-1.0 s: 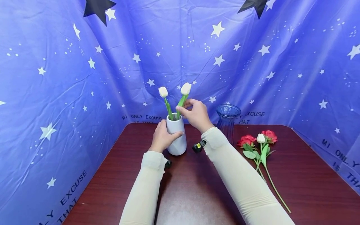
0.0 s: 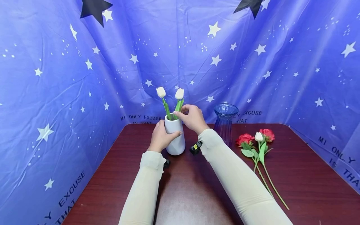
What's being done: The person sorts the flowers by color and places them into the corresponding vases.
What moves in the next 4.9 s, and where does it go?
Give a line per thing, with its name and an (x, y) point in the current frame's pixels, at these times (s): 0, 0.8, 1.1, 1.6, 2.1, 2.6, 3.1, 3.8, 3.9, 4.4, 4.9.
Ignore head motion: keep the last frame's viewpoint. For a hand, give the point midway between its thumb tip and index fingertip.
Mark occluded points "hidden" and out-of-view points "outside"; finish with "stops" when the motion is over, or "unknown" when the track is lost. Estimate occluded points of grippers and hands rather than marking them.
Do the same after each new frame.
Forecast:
right hand: (181, 112) (180, 114) (181, 114) (181, 114) (182, 118) (186, 123) (191, 130) (203, 134) (207, 134) (222, 133) (236, 131)

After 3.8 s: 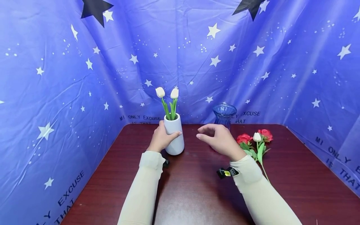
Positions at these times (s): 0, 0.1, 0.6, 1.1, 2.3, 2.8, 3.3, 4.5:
right hand: (202, 133) (206, 134) (221, 133) (235, 131) (257, 139) (260, 144) (265, 148) (265, 153)

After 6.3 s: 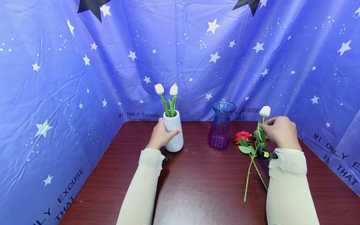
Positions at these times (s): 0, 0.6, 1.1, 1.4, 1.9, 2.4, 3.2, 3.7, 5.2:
white tulip: (261, 133) (260, 127) (253, 124) (247, 123) (236, 122) (228, 116) (214, 96) (206, 91) (185, 94)
right hand: (267, 126) (266, 116) (259, 114) (253, 114) (243, 113) (237, 107) (228, 88) (221, 82) (194, 86)

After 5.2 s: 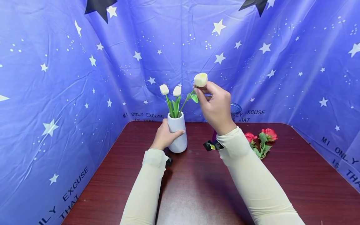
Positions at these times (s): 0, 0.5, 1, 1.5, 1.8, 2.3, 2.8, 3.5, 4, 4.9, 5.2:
white tulip: (191, 96) (183, 102) (181, 107) (180, 111) (180, 112) (178, 113) stops
right hand: (199, 87) (191, 96) (189, 101) (187, 105) (186, 108) (184, 111) (183, 113) (185, 115) (187, 115) (202, 120) (210, 123)

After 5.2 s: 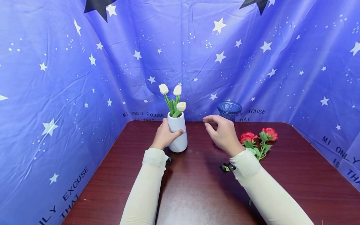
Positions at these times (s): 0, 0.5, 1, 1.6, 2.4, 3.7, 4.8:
long-stemmed red rose: (260, 156) (260, 156) (260, 156) (260, 156) (262, 156) (268, 160) (270, 145)
left hand: (182, 126) (181, 127) (181, 139) (202, 142) (231, 114) (231, 108) (232, 108)
right hand: (210, 122) (227, 130) (248, 141) (264, 149) (266, 163) (267, 158) (271, 143)

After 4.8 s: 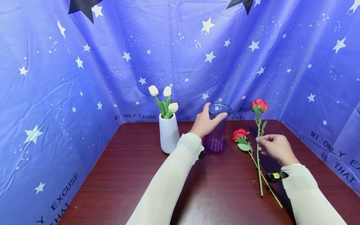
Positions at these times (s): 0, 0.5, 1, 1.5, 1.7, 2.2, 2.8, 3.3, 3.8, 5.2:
long-stemmed red rose: (258, 144) (257, 132) (260, 124) (262, 110) (263, 104) (267, 91) (272, 72) (273, 60) (276, 53) (248, 76)
right hand: (262, 140) (263, 131) (266, 122) (266, 111) (266, 105) (268, 93) (268, 79) (267, 69) (268, 63) (243, 89)

